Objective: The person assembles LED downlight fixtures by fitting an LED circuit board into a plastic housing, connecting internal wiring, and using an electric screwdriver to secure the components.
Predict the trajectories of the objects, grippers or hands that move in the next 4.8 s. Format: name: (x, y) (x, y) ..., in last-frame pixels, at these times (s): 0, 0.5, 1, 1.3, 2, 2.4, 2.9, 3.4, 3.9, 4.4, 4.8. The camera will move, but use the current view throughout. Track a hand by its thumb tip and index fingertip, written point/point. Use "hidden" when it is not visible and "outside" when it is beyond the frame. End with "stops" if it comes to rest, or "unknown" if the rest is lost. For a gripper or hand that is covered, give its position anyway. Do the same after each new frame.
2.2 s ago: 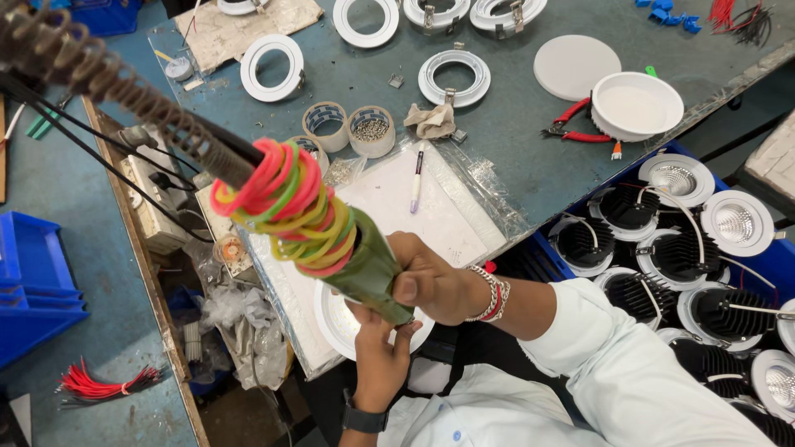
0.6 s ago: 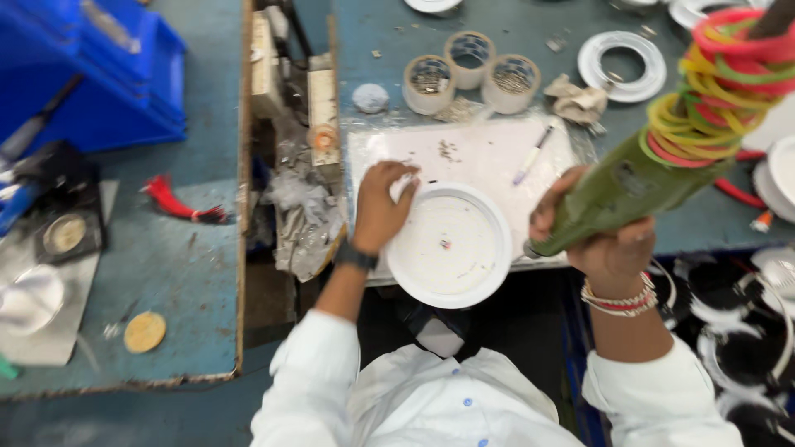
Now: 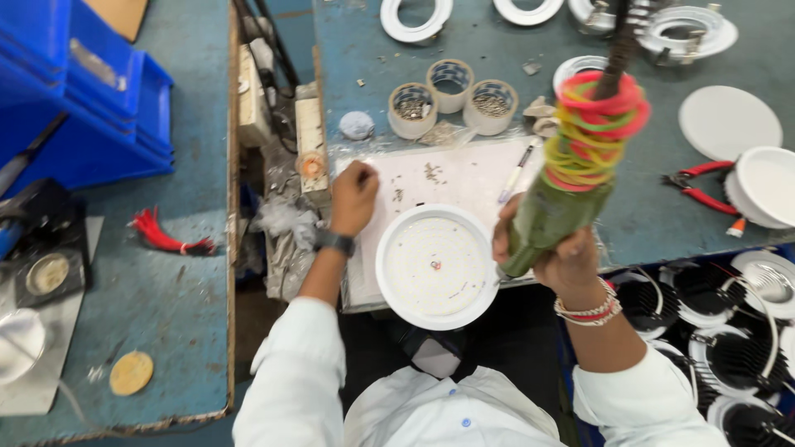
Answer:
green electric screwdriver with rubber bands: (559, 205) (469, 205) (444, 212) (467, 233) (461, 268) (467, 281) (491, 160) (442, 150) (436, 147) (483, 128) (519, 118)
left hand: (374, 176)/(373, 175) (439, 315)/(431, 311) (437, 305)/(426, 303) (451, 338)/(422, 285) (444, 322)/(428, 302) (445, 320)/(429, 307) (418, 285)/(367, 236) (419, 266)/(393, 233) (419, 268)/(397, 233) (414, 268)/(390, 221) (458, 257)/(430, 222)
right hand: (574, 250)/(509, 213) (513, 249)/(423, 226) (501, 258)/(410, 239) (496, 273)/(415, 244) (483, 305)/(413, 281) (432, 315)/(413, 289) (508, 203)/(435, 181) (465, 186)/(407, 171) (454, 181)/(405, 165) (501, 167)/(440, 155) (563, 145)/(472, 150)

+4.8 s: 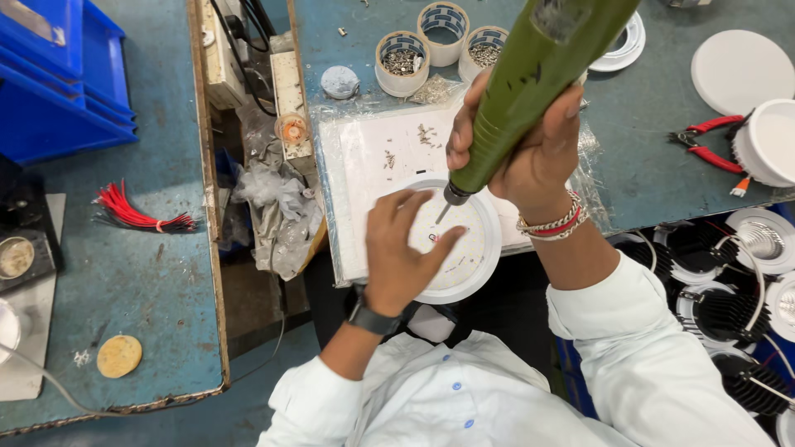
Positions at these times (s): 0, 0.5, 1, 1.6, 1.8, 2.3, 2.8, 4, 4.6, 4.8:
green electric screwdriver with rubber bands: (534, 68) (584, 137) (571, 89) (556, 83) (547, 90) (552, 83) (548, 129) (598, 211) (592, 132) (606, 129)
round white downlight housing with LED board: (437, 238) (446, 245) (438, 234) (438, 234) (438, 235) (439, 238) (436, 225) stops
left hand: (457, 230)/(426, 193) (509, 278)/(528, 273) (409, 222)/(384, 194) (407, 223)/(387, 202) (407, 224)/(390, 204) (408, 226)/(386, 205) (457, 239)/(451, 186) (465, 283)/(476, 229) (454, 281)/(469, 253) (455, 274)/(469, 250)
right hand: (587, 102)/(476, 109) (645, 136)/(554, 236) (594, 125)/(512, 116) (583, 121)/(497, 116) (581, 123)/(495, 121) (581, 115)/(499, 117) (580, 173)/(504, 158) (618, 248)/(526, 212) (627, 170)/(530, 159) (642, 171)/(543, 156)

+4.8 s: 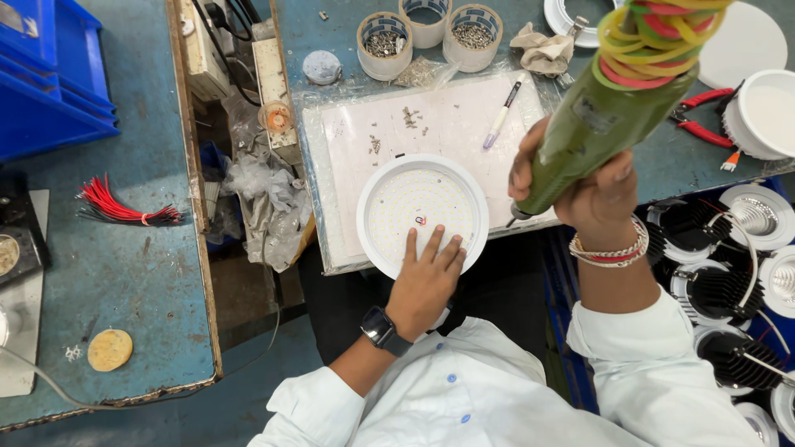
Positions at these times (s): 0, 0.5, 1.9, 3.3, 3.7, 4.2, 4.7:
green electric screwdriver with rubber bands: (594, 124) (659, 97) (421, 20) (480, 137) (484, 148) (486, 149) (484, 155)
small black cable clamp: hidden (437, 229) (424, 225) (419, 222) stops
left hand: (447, 273)/(461, 248) (378, 241)/(379, 216) (419, 186)/(405, 193) (424, 228)/(420, 219) stops
right hand: (631, 168)/(531, 153) (697, 146)/(593, 124) (412, 140)/(404, 58) (499, 188)/(422, 147) (504, 198)/(429, 153) (504, 194)/(430, 150) (503, 201)/(430, 159)

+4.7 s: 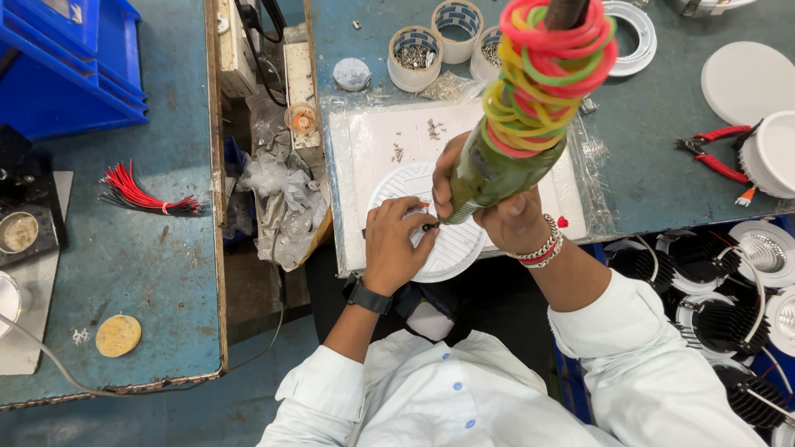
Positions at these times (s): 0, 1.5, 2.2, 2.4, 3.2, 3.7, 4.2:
right hand: (519, 206)/(449, 162) (526, 198)/(454, 152) (524, 208)/(451, 161) (523, 210)/(453, 161) (536, 138)/(503, 141) (539, 135)/(502, 144) (513, 137)/(505, 144)

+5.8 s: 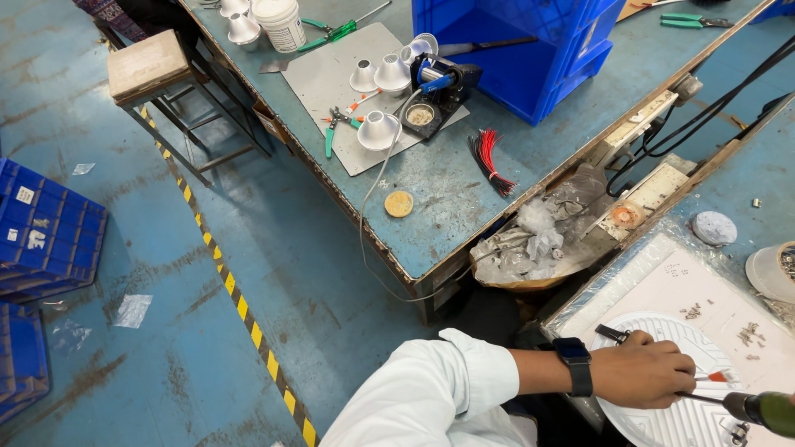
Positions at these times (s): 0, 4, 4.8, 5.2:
left hand: (675, 405)/(685, 396) (669, 405)/(674, 393) (668, 399)/(669, 387) (668, 405)/(674, 398)

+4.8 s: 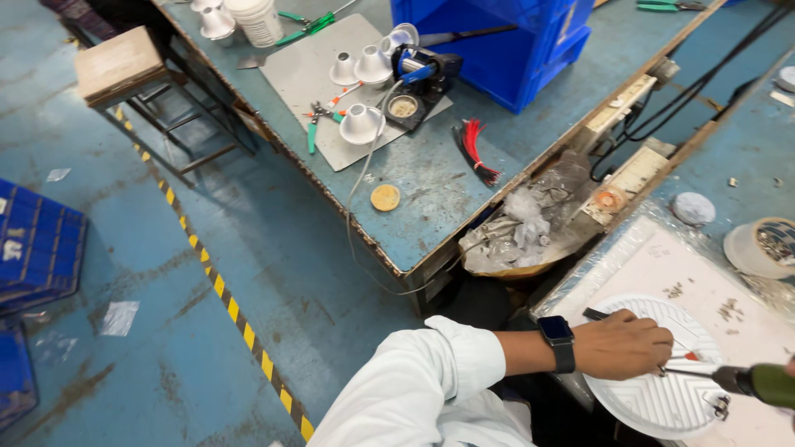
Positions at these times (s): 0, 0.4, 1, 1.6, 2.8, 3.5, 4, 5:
round white downlight housing with LED board: (653, 366) (657, 371) (663, 353) stops
small black cable clamp: (661, 372) (668, 379) (671, 342) (669, 330) (669, 360) (670, 367) stops
left hand: (655, 376)/(655, 364) (654, 382)/(659, 375) (658, 342)/(661, 334) (662, 333)/(664, 325) (664, 361)/(662, 358) (670, 370)/(665, 364) (666, 371)/(674, 368) (668, 371)/(675, 368)

